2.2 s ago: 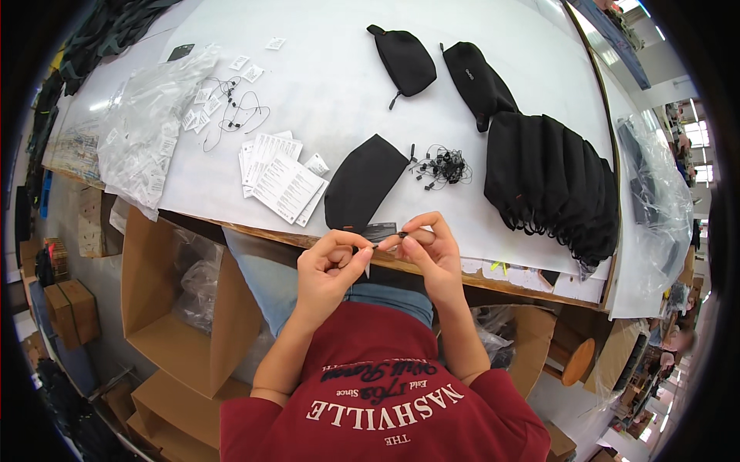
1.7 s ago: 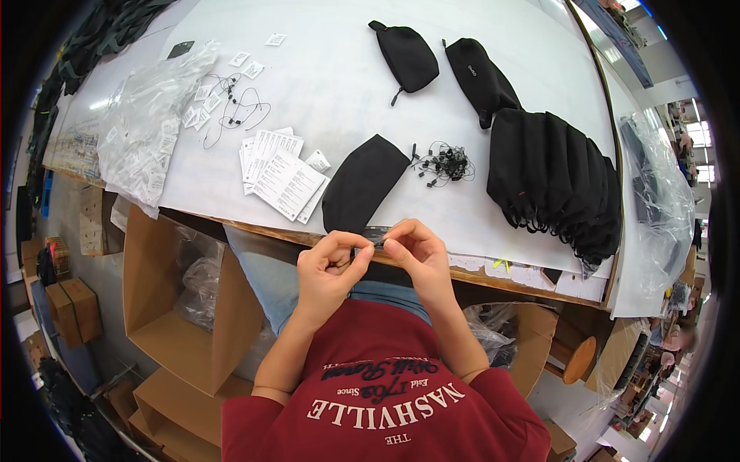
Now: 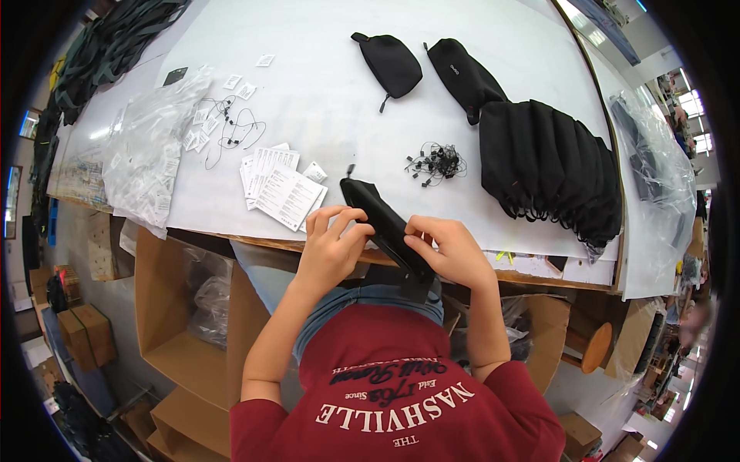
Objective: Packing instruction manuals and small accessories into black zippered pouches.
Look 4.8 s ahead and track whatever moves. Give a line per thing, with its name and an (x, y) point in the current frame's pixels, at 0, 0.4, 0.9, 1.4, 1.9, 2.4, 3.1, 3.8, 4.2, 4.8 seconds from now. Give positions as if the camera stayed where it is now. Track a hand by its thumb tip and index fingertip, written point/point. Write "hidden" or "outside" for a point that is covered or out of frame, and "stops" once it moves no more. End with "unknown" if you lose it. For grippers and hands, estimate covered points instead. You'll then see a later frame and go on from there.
black zippered pouch: (385, 225) (380, 231) (380, 231) (379, 231) (364, 224) (365, 201) (368, 210) (385, 236) (383, 235) (379, 217)
folded black and white instruction tag: (415, 286) (424, 283) (422, 282) (421, 282) (414, 250) (407, 217) (496, 215) (498, 182) (498, 179) (390, 218)
black tag string: hidden hidden hidden hidden hidden hidden (460, 202) (467, 225) (468, 222) hidden
left hand: (360, 240)/(372, 228) (369, 253)/(378, 243) (370, 252)/(385, 240) (370, 254)/(380, 242) (353, 248)/(362, 236) (350, 219)/(354, 208) (365, 229)/(357, 219) (380, 252)/(371, 243) (377, 251)/(367, 242) (386, 257)/(383, 229)
right hand: (409, 242)/(414, 238) (407, 241)/(414, 238) (408, 241)/(414, 239) (405, 243)/(412, 242) (394, 235)/(397, 232) (399, 234)/(435, 194) (496, 216)/(492, 209) (507, 172)/(486, 182) (514, 176)/(493, 184) (401, 233)/(394, 213)

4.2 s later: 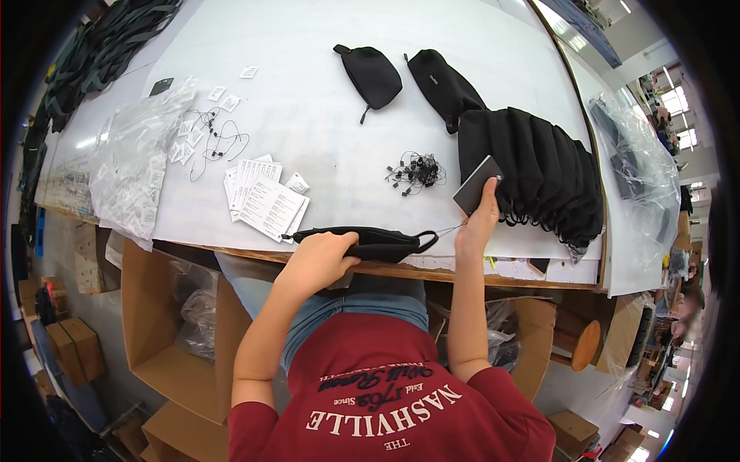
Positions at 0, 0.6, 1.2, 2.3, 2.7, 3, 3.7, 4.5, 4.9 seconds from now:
black zippered pouch: (365, 244) (361, 226) (360, 224) (365, 232) (365, 232) (334, 227) (357, 258) (305, 241) (320, 248)
folded black and white instruction tag: (478, 185) (371, 228) hidden hidden hidden hidden hidden hidden hidden
left hand: (360, 260)/(349, 251) (368, 266)/(365, 238) (375, 250)/(376, 233) (362, 209)/(346, 206) (363, 232)/(341, 209) (335, 251)/(321, 220) (355, 259)/(353, 238) (283, 237)/(312, 234) (305, 242)/(323, 233)
right hand: (493, 181)/(472, 190) (383, 242)/(375, 222) (381, 240)/(393, 231) (391, 240)/(398, 234) (393, 242)/(396, 236) (373, 255)/(380, 248) (386, 223)/(373, 208) (356, 305)/(337, 254) (357, 291)/(342, 246)

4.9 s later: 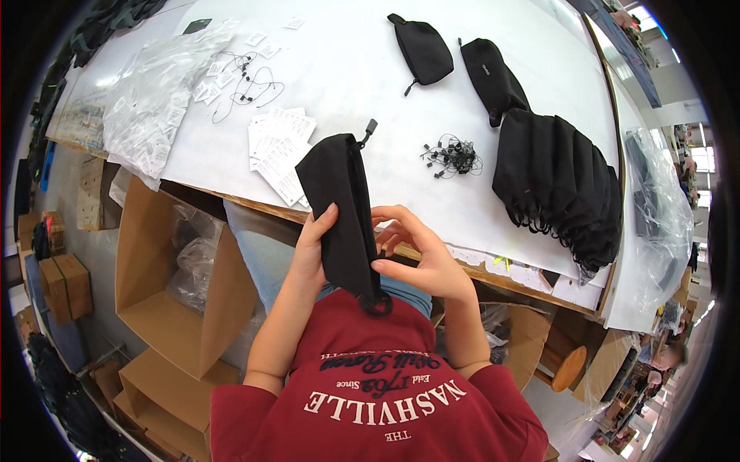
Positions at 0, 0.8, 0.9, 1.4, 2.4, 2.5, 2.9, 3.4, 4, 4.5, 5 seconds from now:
black zippered pouch: (343, 214) (371, 242) (372, 240) (364, 235) (340, 210) (352, 219) (354, 227) (359, 233) (327, 209) (347, 195) (383, 235)
left hand: (328, 204)/(348, 199) (370, 241)/(376, 223) (370, 239)/(376, 223) (364, 224)/(371, 215) (335, 196)/(346, 190) (348, 209)/(356, 195) (349, 214)/(363, 203) (359, 225)/(369, 212) (318, 188)/(333, 204) (325, 190)/(343, 186) (340, 239)/(345, 211)
right hand: (376, 267)/(369, 215) (405, 198)/(406, 175) (407, 196)/(414, 180) (402, 198)/(409, 194) (368, 267)/(369, 261) (383, 244)/(385, 240) (397, 206)/(409, 178) (409, 187)/(418, 176) (346, 281)/(350, 276) (375, 256)/(357, 222) (414, 251)/(419, 202)

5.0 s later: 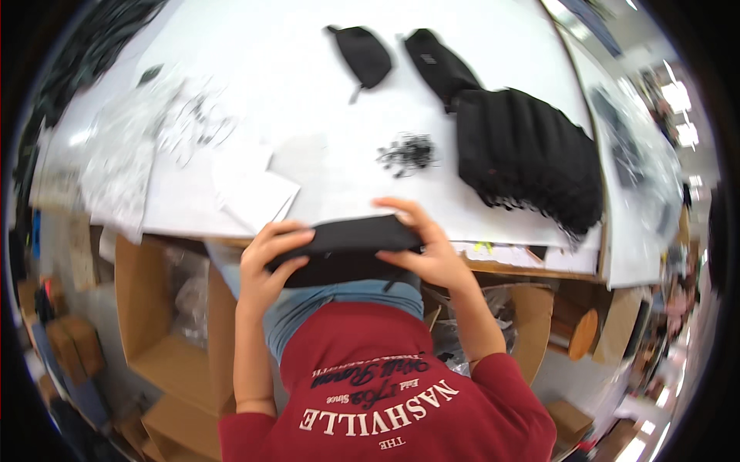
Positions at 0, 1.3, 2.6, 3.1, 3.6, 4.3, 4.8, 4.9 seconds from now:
black zippered pouch: (345, 248) (603, 173) hidden hidden hidden hidden hidden hidden
folded black and white instruction tag: (261, 199) (261, 199) (261, 199) (256, 202) (260, 203) (297, 221) (299, 218) (307, 229)
black tag string: hidden hidden hidden hidden (429, 115) (397, 146) (346, 210) (342, 211)
left hand: (306, 261)/(302, 233) (342, 251)/(350, 247) (351, 260)/(357, 257) (253, 212)/(234, 196) (244, 214)/(231, 206) (291, 218)/(283, 195) (319, 228)/(294, 203) (312, 225)/(303, 209)
right hand: (378, 258)/(372, 209) (602, 180)/(604, 182) (506, 175)/(508, 170) (377, 158)/(382, 153) (443, 94)/(451, 98) (394, 140)/(396, 144) (346, 202)/(342, 203) (353, 196)/(344, 195)

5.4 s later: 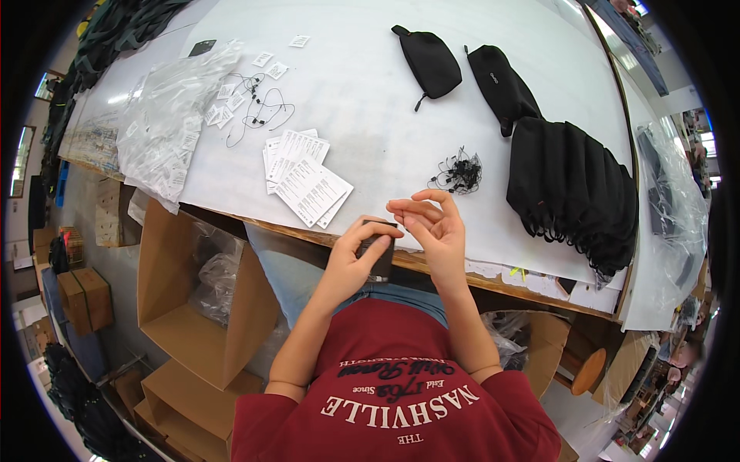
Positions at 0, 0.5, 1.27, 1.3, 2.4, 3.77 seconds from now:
folded black and white instruction tag: (377, 252) (378, 252) (372, 243) (372, 243) (372, 236) (374, 276)
black tag string: (397, 219) (395, 224) (403, 237) (403, 238) (399, 227) hidden
left hand: (388, 240)/(393, 233) (395, 239)/(391, 234) (390, 240)/(373, 211) (390, 240)/(373, 212) (381, 233)/(367, 214) (379, 244)/(378, 246)
right hand: (410, 216)/(415, 197) (403, 220)/(405, 208) (396, 237)/(401, 234) (396, 237)/(401, 233) (394, 227)/(400, 226) (385, 256)/(391, 251)

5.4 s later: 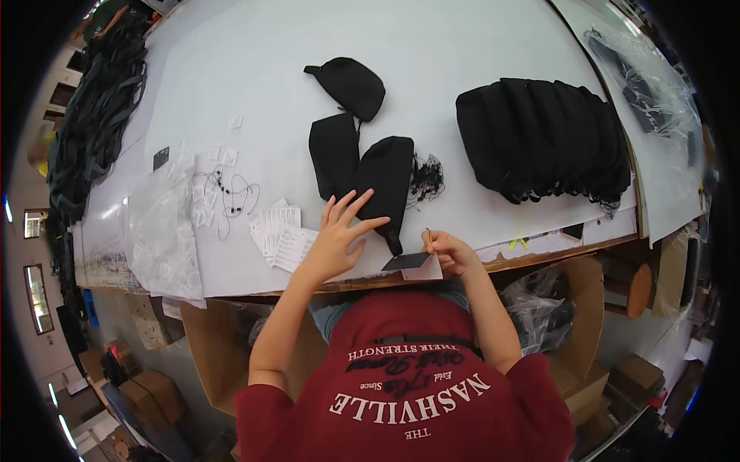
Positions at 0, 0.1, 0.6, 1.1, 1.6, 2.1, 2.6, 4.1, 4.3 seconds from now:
black zippered pouch: (385, 185) (382, 190) (373, 215) (365, 234) (365, 234) (365, 234) (376, 228) (377, 279) (381, 266)
folded black and white instruction tag: (413, 264) (409, 271) (402, 270) (392, 269) (394, 261) (393, 264) (416, 308) hidden hidden
black tag string: (429, 237) (419, 245) (387, 262) (375, 268) (394, 289) (391, 287) hidden hidden hidden
left hand: (361, 242)/(385, 227) (381, 250)/(396, 235) (378, 269)/(372, 258) (344, 275)/(343, 273) (387, 294)/(385, 293) (389, 297)/(386, 296) (404, 319)/(401, 318) (370, 290)/(377, 283) (365, 293)/(379, 279)
right hand: (433, 245)/(429, 250) (424, 253)/(422, 257) (394, 264)/(394, 261) (407, 268)/(411, 261) (402, 282)/(402, 270) (394, 286)/(396, 275) (409, 234)/(403, 240) (401, 280)/(410, 272) (402, 249)/(414, 246)

